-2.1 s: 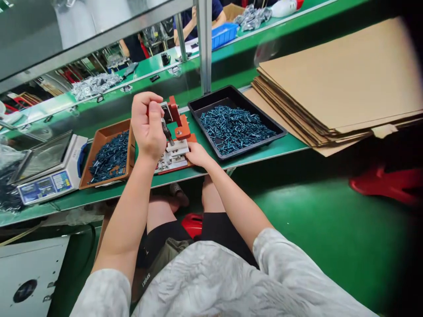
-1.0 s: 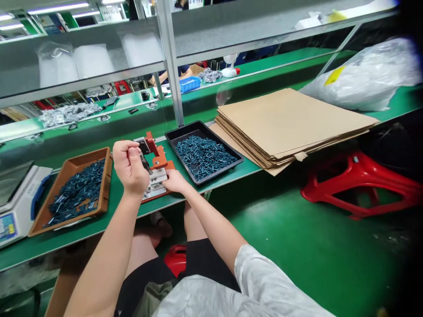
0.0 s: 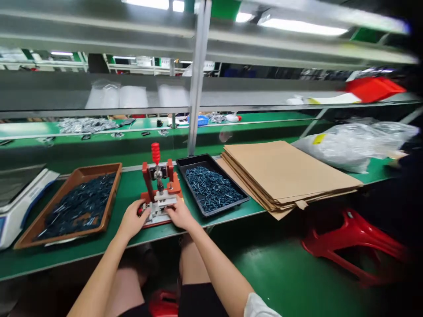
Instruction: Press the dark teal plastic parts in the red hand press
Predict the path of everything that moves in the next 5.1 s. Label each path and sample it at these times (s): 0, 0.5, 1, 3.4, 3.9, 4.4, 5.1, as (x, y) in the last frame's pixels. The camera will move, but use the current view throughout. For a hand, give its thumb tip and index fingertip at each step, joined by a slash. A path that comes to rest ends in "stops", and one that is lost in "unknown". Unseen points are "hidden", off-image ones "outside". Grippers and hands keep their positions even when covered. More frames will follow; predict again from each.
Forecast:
small red toggle clamp handle: (141, 208) (125, 213) stops
flat dark teal plastic part: hidden hidden hidden hidden hidden (134, 213) (155, 202)
left hand: (147, 208)/(146, 204) (128, 203)/(140, 204) (129, 231)/(126, 223) unknown
right hand: (165, 209)/(159, 203) (166, 207)/(162, 201) (175, 213)/(176, 211) (211, 192)/(207, 191) (209, 185)/(206, 188) (177, 210)/(175, 212) (182, 213)/(178, 209)

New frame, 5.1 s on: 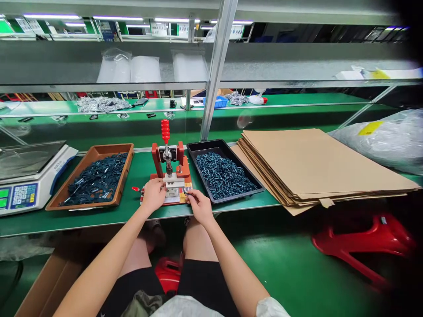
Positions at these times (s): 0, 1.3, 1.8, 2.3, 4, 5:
flat dark teal plastic part: (164, 183) (170, 192) hidden hidden hidden hidden
left hand: (164, 187)/(169, 187) (170, 196)/(170, 191) (147, 184)/(145, 179) (149, 173)/(148, 165) (142, 190)/(137, 185) (104, 190)/(102, 187)
right hand: (190, 196)/(186, 192) (174, 191)/(168, 187) (175, 189)/(169, 182) (180, 190)/(172, 184) (179, 188)/(175, 184) (211, 186)/(210, 190)

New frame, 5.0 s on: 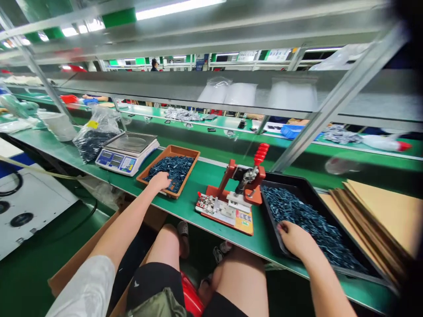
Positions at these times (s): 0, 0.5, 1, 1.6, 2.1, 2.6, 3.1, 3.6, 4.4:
flat dark teal plastic part: hidden (165, 170) (188, 183) (224, 203) (225, 205) (226, 208) stops
thin dark teal plastic part: hidden (280, 221) (261, 221) (247, 218) (241, 213) hidden hidden hidden hidden
right hand: (277, 227)/(274, 230) (281, 225)/(275, 225) (264, 222)/(259, 217) (247, 219)/(243, 216) (242, 213)/(238, 212) (233, 209)/(228, 203) (231, 211)/(227, 206) (235, 209)/(229, 203) (235, 209)/(229, 205)

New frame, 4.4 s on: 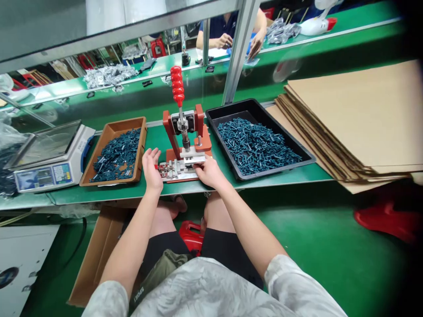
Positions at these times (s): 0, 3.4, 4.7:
flat dark teal plastic part: (189, 166) (173, 227) hidden
left hand: (150, 154)/(153, 146) (163, 219)/(173, 217) (124, 159)/(124, 159)
right hand: (194, 164)/(188, 163) (169, 226)/(165, 223) (245, 145)/(245, 150)

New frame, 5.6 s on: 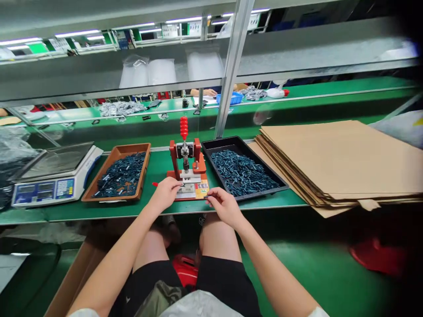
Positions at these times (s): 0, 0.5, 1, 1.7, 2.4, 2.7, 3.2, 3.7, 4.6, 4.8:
red ribbed press lever: (184, 128) (184, 128) (184, 128) (184, 128) (184, 128) (184, 128) (184, 128) (184, 128) (187, 159) (184, 150)
flat dark teal plastic part: (182, 185) (185, 184) (188, 185) (188, 186) (188, 188) (188, 188) (190, 188) (190, 187) hidden hidden
thin dark teal plastic part: (207, 197) (211, 194) (202, 185) hidden hidden hidden hidden hidden hidden hidden
left hand: (178, 186)/(183, 185) (185, 185)/(186, 186) (185, 185)/(186, 185) (188, 192)/(187, 186) (188, 190)/(187, 187) (188, 190)/(188, 187) (188, 192)/(188, 189) (172, 176)/(166, 168) (207, 163)/(210, 158) (203, 150)/(203, 132)
right hand: (209, 196)/(208, 195) (211, 195)/(207, 195) (203, 186)/(201, 183) (194, 185)/(191, 183) (191, 186)/(187, 183) (189, 188)/(186, 184) (192, 185)/(187, 180) (192, 186)/(187, 183) (195, 187)/(190, 182) (195, 188)/(191, 180)

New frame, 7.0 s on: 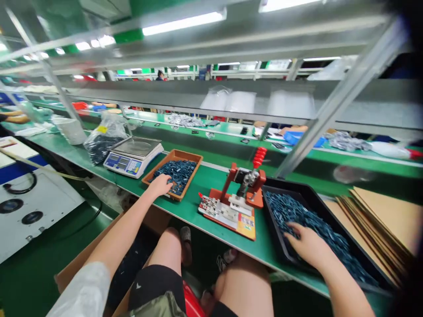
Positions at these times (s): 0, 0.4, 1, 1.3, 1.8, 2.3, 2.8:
flat dark teal plastic part: hidden hidden hidden (186, 178) (224, 201) (229, 208) (229, 211)
thin dark teal plastic part: hidden hidden (278, 219) (251, 218) (246, 219) (245, 216) hidden
left hand: (171, 185)/(171, 181) (173, 188)/(172, 184) (168, 173)/(171, 174) (188, 184)/(187, 175) (223, 201)/(224, 200) (230, 208)/(229, 208) (228, 216)/(227, 209)

